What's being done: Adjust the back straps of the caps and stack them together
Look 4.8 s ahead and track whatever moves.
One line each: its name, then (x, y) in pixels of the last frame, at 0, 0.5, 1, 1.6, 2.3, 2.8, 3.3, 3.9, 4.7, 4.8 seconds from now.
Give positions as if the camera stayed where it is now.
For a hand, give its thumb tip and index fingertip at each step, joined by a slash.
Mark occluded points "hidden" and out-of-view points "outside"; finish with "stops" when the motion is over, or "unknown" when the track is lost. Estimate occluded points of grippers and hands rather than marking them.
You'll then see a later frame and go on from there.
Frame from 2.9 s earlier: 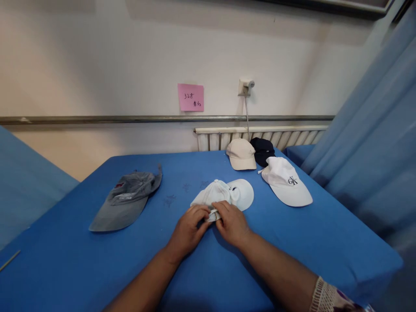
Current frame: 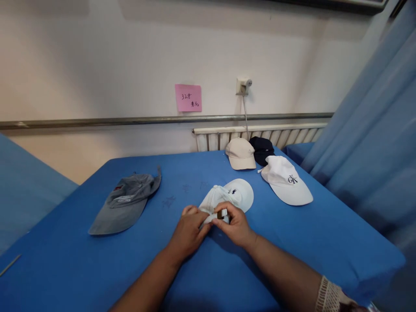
light blue cap: (227, 196) (227, 197) (224, 195) (212, 207) (191, 180) (157, 188) (122, 196) stops
white CK logo cap: (287, 179) (287, 179) (287, 179) (287, 179) (287, 179) (287, 179) (287, 179) (272, 179) (208, 198) (208, 198)
left hand: (212, 222)/(210, 224) (206, 215)/(211, 218) (197, 209)/(200, 211) (179, 201)/(172, 191) (187, 191)/(185, 186) unknown
right hand: (215, 219)/(216, 213) (214, 219)/(214, 213) (223, 210)/(223, 209) (243, 188)/(246, 190) (218, 213)/(216, 210) (218, 213)/(218, 213) (239, 194)/(242, 188) (274, 181)/(270, 177) (214, 219)/(214, 216) (213, 227)/(213, 223)

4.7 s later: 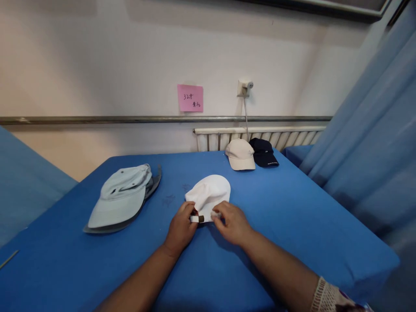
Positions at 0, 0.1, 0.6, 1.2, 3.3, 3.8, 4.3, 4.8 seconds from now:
white CK logo cap: (208, 196) (208, 196) (209, 194) (210, 195) (198, 204) (189, 228) (186, 226) (219, 192)
left hand: (194, 218)/(199, 215) (195, 218)/(200, 215) (207, 222)/(211, 211) (205, 228)/(210, 226) unknown
right hand: (213, 218)/(213, 215) (212, 225)/(212, 221) (214, 210)/(217, 213) (204, 223)/(207, 227) (200, 242)/(197, 230) (216, 203)/(213, 206) (214, 215)/(202, 215) (230, 204)/(224, 184)

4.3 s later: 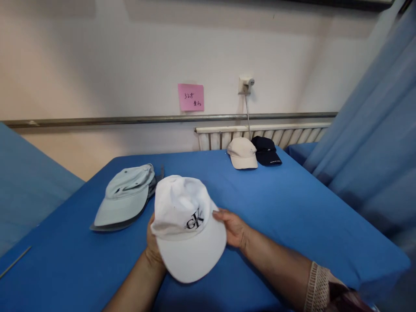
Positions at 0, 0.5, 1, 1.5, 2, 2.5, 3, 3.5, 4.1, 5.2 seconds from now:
white CK logo cap: (187, 224) (220, 191) (129, 166) (125, 185) stops
beige cap: (242, 153) (242, 153) (242, 153) (242, 153) (242, 153) (225, 155) (216, 202) (217, 195) (224, 191) (226, 189)
left hand: (172, 212)/(189, 201) (197, 212)/(206, 204) (107, 197)/(110, 190) (88, 222)/(79, 223) (215, 210)/(215, 209) (204, 201)/(202, 197) (199, 206)/(204, 197) (194, 205)/(194, 202) (215, 221)/(219, 220) (216, 217)/(218, 215)
right hand: (215, 214)/(204, 214) (231, 203)/(225, 183) (220, 208)/(216, 204) (218, 209)/(218, 205) (248, 164)/(246, 165) (245, 168)/(243, 169) (243, 172)/(245, 168) (218, 219)/(208, 211) (221, 221)/(215, 212) (223, 222)/(212, 208)

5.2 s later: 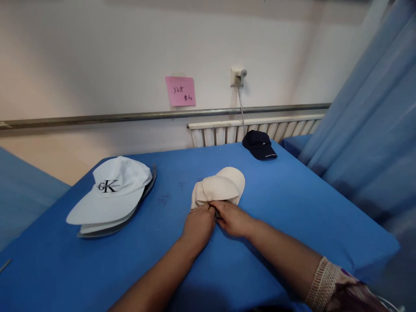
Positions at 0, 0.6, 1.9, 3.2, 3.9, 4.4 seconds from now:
left hand: (212, 216)/(214, 214) (211, 217)/(212, 214) (211, 220)/(213, 217) (214, 225)/(217, 223) (212, 217)/(216, 217) (211, 214)/(214, 205)
right hand: (219, 220)/(207, 207) (218, 219)/(208, 207) (217, 220)/(212, 214) (217, 215)/(219, 221) (217, 215)/(213, 218) (226, 206)/(221, 205)

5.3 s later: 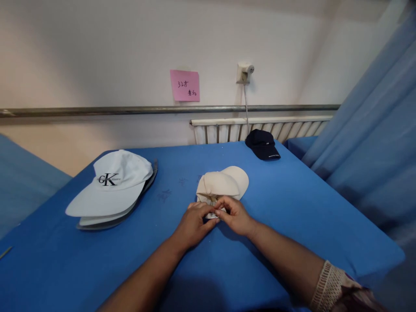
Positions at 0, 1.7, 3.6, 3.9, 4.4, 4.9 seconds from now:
beige cap: (221, 185) (221, 185) (209, 184) (211, 176) (109, 176) (108, 179)
left hand: (218, 219)/(219, 214) (201, 206)/(200, 211) (181, 190)/(198, 191) (184, 191)/(186, 187) (62, 197)/(63, 188) (137, 202)/(131, 204)
right hand: (215, 212)/(216, 210) (217, 212)/(218, 209) (229, 189)/(227, 187) (228, 191)/(225, 188) (219, 204)/(218, 203) (215, 201)/(216, 200)

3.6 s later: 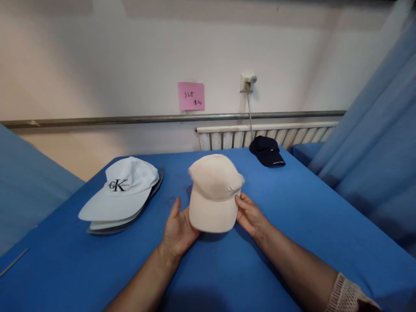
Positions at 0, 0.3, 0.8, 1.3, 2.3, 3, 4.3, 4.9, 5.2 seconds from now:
beige cap: (214, 191) (216, 182) (122, 181) (121, 184) stops
dark navy cap: (266, 151) (266, 151) (266, 151) (266, 151) (243, 155) (218, 193) (230, 196) stops
left hand: (187, 196)/(203, 197) (190, 197)/(192, 193) (79, 201)/(81, 192) (146, 208)/(140, 209) (208, 195)/(213, 196) (206, 211)/(208, 206) (217, 222)/(216, 210) (222, 218)/(220, 220) (220, 219)/(217, 214)
right hand: (234, 196)/(232, 193) (233, 198)/(230, 195) (224, 211)/(222, 210) (220, 208)/(221, 206) (263, 180)/(265, 178) (220, 221)/(212, 211) (227, 219)/(220, 208) (225, 222)/(220, 215) (222, 218)/(222, 222)

